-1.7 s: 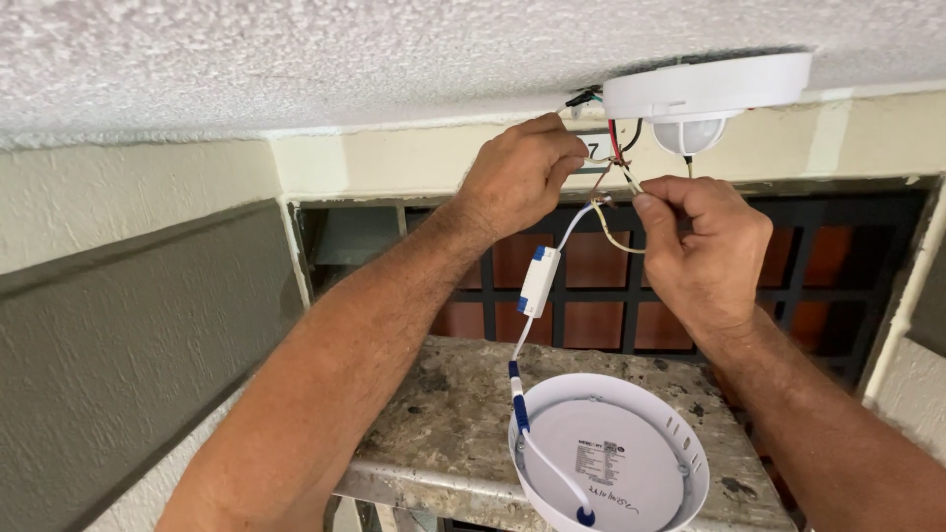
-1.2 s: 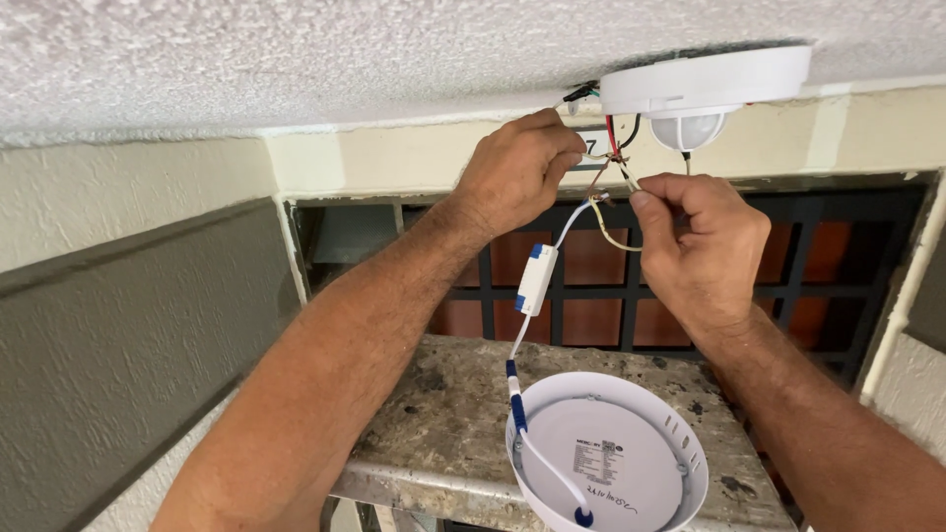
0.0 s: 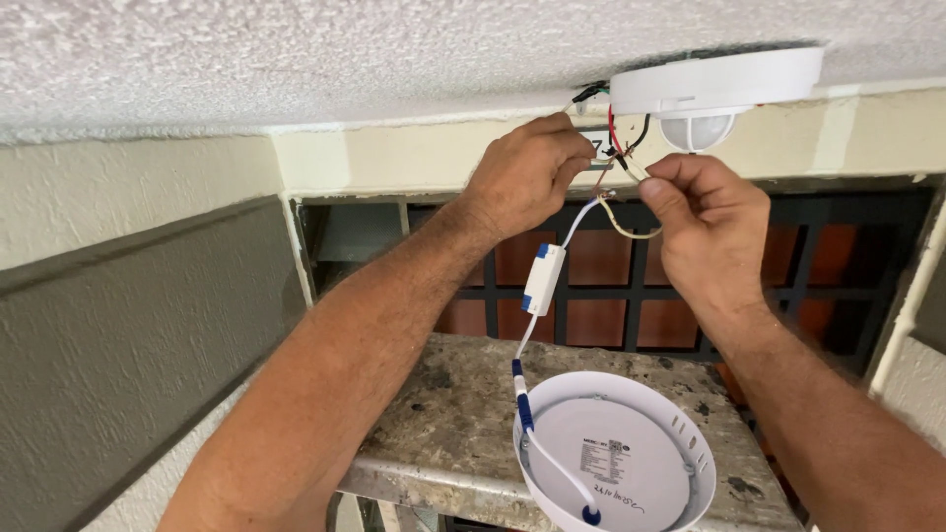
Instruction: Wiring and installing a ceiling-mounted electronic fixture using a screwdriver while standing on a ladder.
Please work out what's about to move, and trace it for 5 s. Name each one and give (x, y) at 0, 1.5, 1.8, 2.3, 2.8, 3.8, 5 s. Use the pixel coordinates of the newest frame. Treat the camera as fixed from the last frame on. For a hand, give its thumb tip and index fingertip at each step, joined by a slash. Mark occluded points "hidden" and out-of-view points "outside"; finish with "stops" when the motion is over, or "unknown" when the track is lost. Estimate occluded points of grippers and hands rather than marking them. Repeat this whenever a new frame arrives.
short cream wire with black taped splice: (597, 154) (599, 154) (597, 155) (595, 160) (568, 164) (580, 145) (580, 146)
long looped cream wire: (645, 180) (663, 177) (672, 182) (671, 184) (668, 181) (655, 181) (630, 174)
left hand: (579, 160)/(587, 162) (579, 158)/(594, 158) (578, 160)/(590, 160) (579, 170)/(596, 162) (560, 168)/(574, 163) (563, 140)/(582, 139) (558, 143)/(579, 145)
right hand: (650, 182)/(651, 175) (668, 169)/(667, 161) (676, 179)/(675, 171) (674, 189)/(674, 178) (672, 183)/(667, 176) (657, 179)/(646, 181) (638, 174)/(627, 176)

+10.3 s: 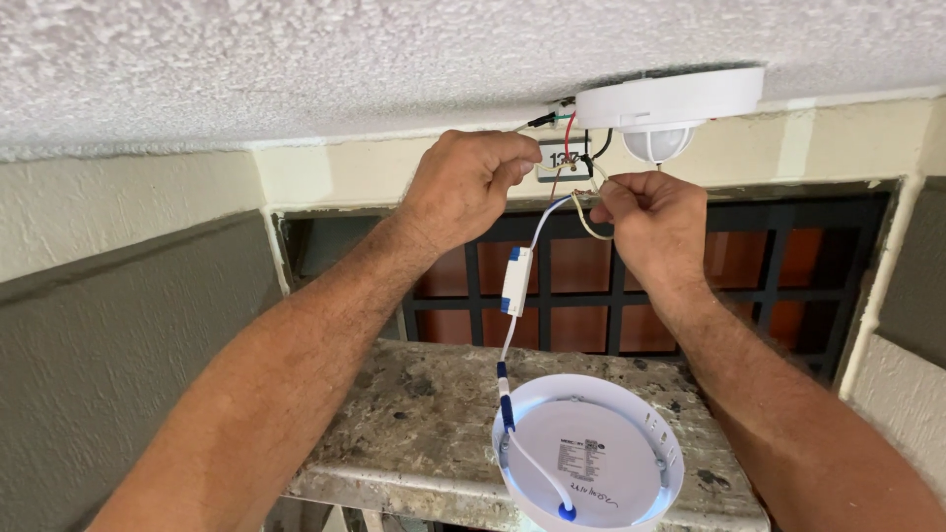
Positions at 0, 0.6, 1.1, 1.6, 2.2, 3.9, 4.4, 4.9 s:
short cream wire with black taped splice: (540, 158) (547, 147) (547, 170) (546, 163) (538, 172) (528, 190) hidden hidden
long looped cream wire: (603, 186) (604, 192) (604, 199) (601, 194) (601, 193) (630, 243) hidden hidden
left hand: (528, 156)/(546, 157) (539, 148)/(528, 164) (537, 169)/(551, 169) (534, 161)/(546, 162) (527, 174)/(538, 174) (255, 362)/(261, 353) outside outside
right hand: (607, 185)/(600, 189) (620, 176)/(607, 185) (609, 195)/(601, 198) (604, 191)/(603, 190) (607, 188)/(610, 184) (720, 184)/(711, 173) unknown

